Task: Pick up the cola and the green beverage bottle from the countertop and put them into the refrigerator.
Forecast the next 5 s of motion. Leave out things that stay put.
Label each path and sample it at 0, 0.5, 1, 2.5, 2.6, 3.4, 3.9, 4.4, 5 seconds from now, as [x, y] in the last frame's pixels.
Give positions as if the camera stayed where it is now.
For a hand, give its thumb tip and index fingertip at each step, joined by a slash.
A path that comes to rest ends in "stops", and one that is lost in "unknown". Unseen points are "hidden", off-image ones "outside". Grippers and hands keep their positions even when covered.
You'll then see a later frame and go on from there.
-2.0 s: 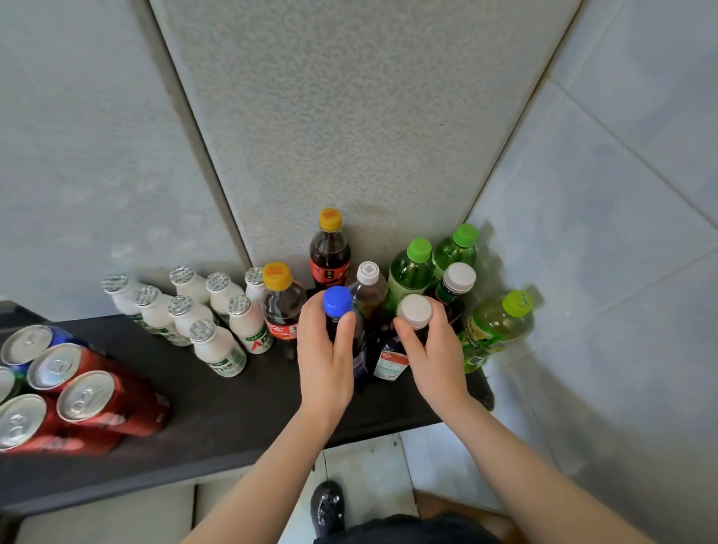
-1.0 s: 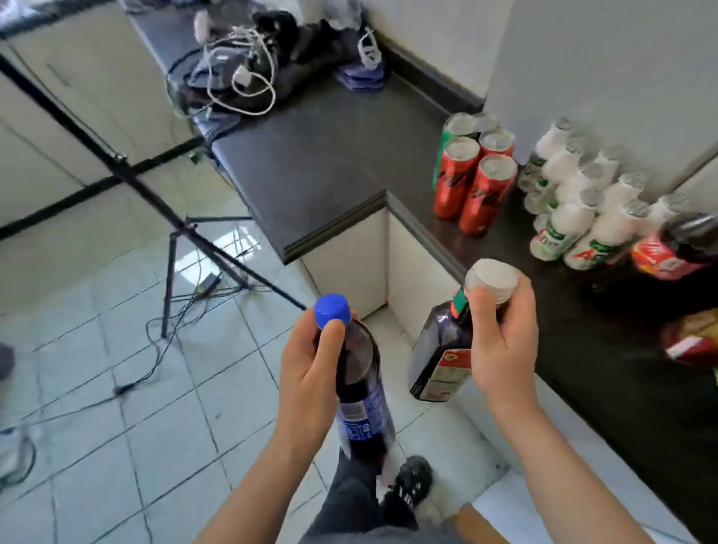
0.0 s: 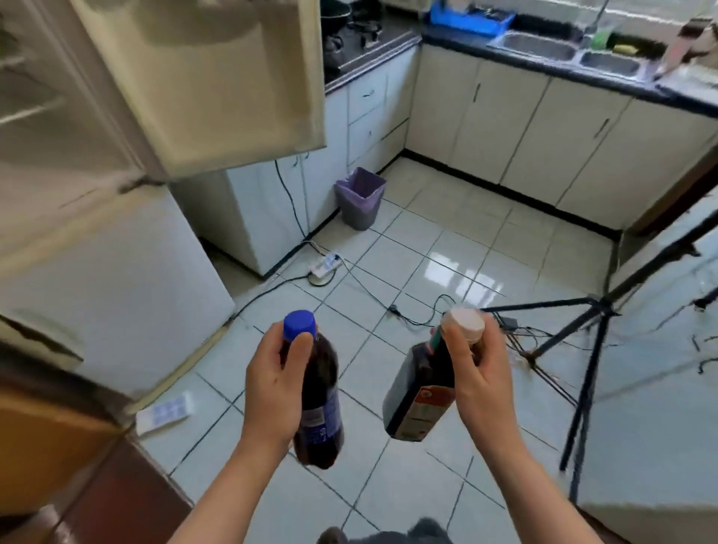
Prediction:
blue-capped cola bottle: [315, 395] [113, 281] outside outside outside outside hidden hidden hidden
dark bottle with white cap: [426, 384] [198, 229] outside outside outside outside hidden hidden hidden
left hand: [306, 333]/[320, 331] [74, 239]/[86, 238] outside outside outside outside [175, 230]/[175, 236] [253, 336]/[245, 340] [412, 411]/[401, 413]
right hand: [447, 328]/[447, 319] [193, 200]/[194, 195] outside outside outside [44, 69]/[45, 66] [235, 259]/[242, 262] [330, 445]/[327, 450] outside

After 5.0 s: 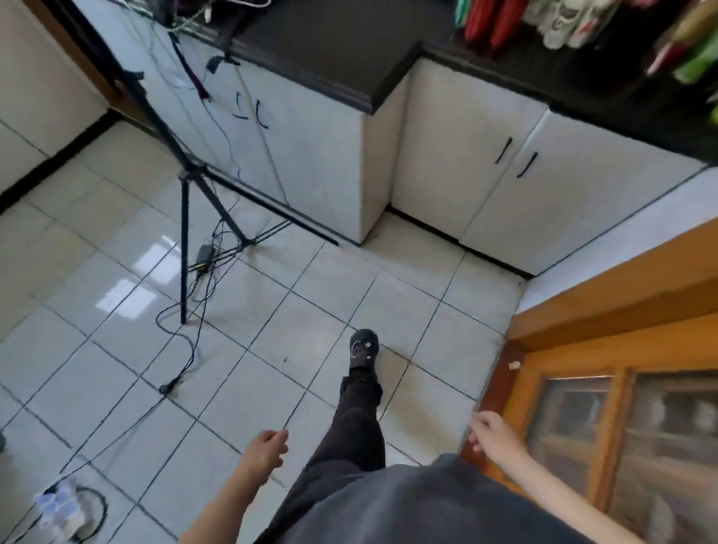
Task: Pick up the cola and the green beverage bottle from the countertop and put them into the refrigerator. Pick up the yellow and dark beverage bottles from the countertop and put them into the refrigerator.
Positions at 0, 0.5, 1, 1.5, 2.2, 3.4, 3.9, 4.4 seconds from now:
yellow-capped cola bottle: hidden outside outside outside outside [529, 76] [464, 207] [333, 510]
lime-green drink bottle: hidden outside outside outside outside [569, 52] [482, 131] [316, 352]
left hand: [287, 432]/[288, 445] [408, 223]/[402, 231] [518, 161]/[516, 169] [670, 7]/[680, 2] outside outside/[531, 12] [436, 150]/[428, 165] outside
right hand: [472, 424]/[467, 429] [551, 337]/[543, 336] [632, 229]/[619, 235] outside outside outside [482, 63]/[475, 75] [259, 345]/[264, 347]

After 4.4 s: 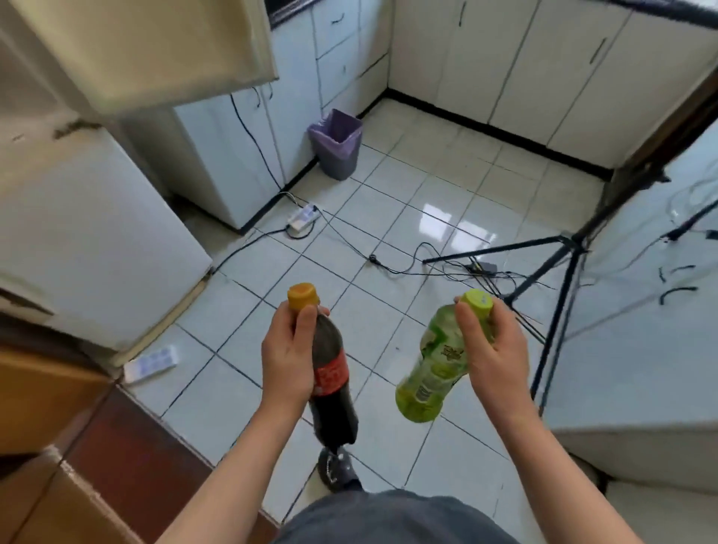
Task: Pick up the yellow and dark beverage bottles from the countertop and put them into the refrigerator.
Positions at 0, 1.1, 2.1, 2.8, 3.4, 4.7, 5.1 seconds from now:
yellow-capped cola bottle: [326, 372] outside outside outside outside outside outside
lime-green drink bottle: [441, 359] outside outside outside outside outside outside
left hand: [306, 304]/[323, 306] outside outside outside outside outside outside
right hand: [455, 305]/[451, 310] outside outside outside outside outside outside

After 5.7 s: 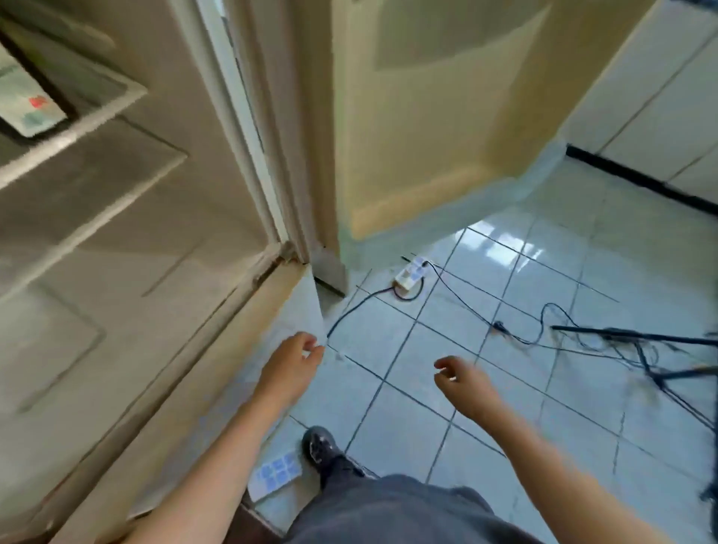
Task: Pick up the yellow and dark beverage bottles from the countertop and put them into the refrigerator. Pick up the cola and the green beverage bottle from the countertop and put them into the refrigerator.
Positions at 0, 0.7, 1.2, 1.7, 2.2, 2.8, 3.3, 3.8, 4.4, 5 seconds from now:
left hand: [318, 346]/[315, 340] [599, 501]/[583, 504] outside outside outside unknown
right hand: [437, 375]/[433, 366] outside outside outside unknown

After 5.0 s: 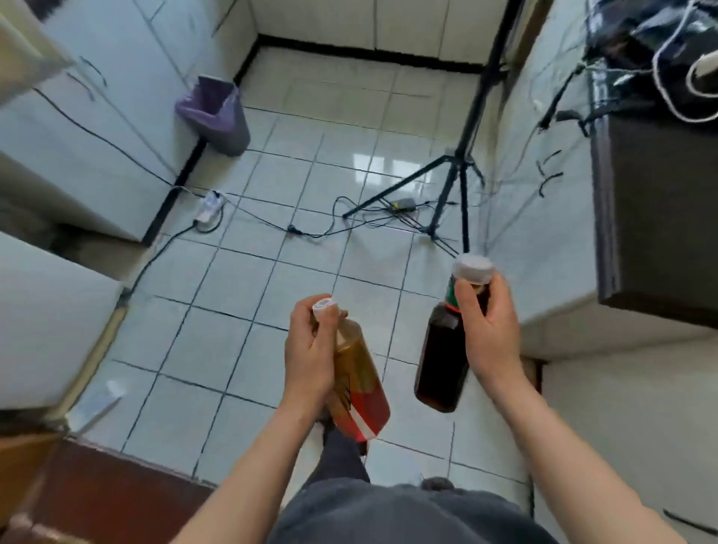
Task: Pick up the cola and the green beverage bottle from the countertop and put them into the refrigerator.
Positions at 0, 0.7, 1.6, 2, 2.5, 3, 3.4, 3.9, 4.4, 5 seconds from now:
yellow iced tea bottle: [352, 379] [24, 256] outside outside outside outside outside outside outside outside
dark bottle with white cap: [449, 342] [67, 186] outside outside outside outside outside outside outside outside
left hand: [330, 305]/[333, 298] outside outside outside outside outside outside outside outside outside
right hand: [458, 282]/[458, 284] [4, 140]/[7, 141] outside outside outside outside outside outside outside outside

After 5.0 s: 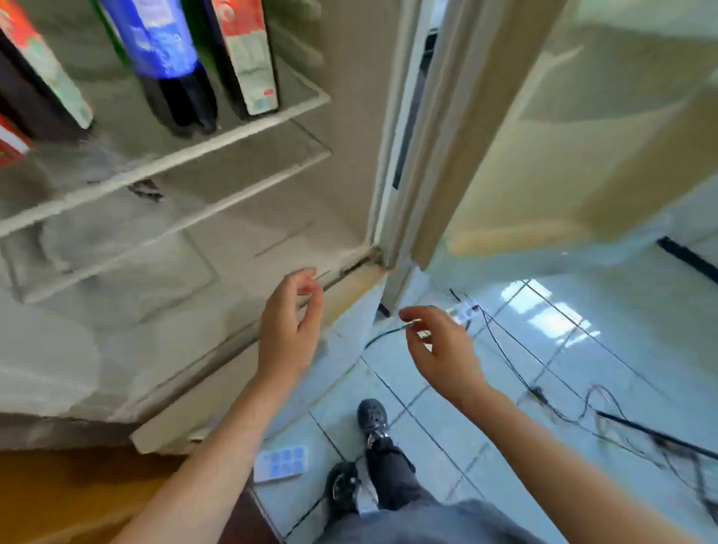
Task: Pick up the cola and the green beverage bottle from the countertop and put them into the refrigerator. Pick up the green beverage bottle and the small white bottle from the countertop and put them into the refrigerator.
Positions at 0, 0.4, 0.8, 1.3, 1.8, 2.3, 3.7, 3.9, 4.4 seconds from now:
left hand: [319, 288]/[319, 274] [452, 427]/[448, 422] outside outside outside unknown
right hand: [414, 333]/[400, 316] outside outside outside outside unknown

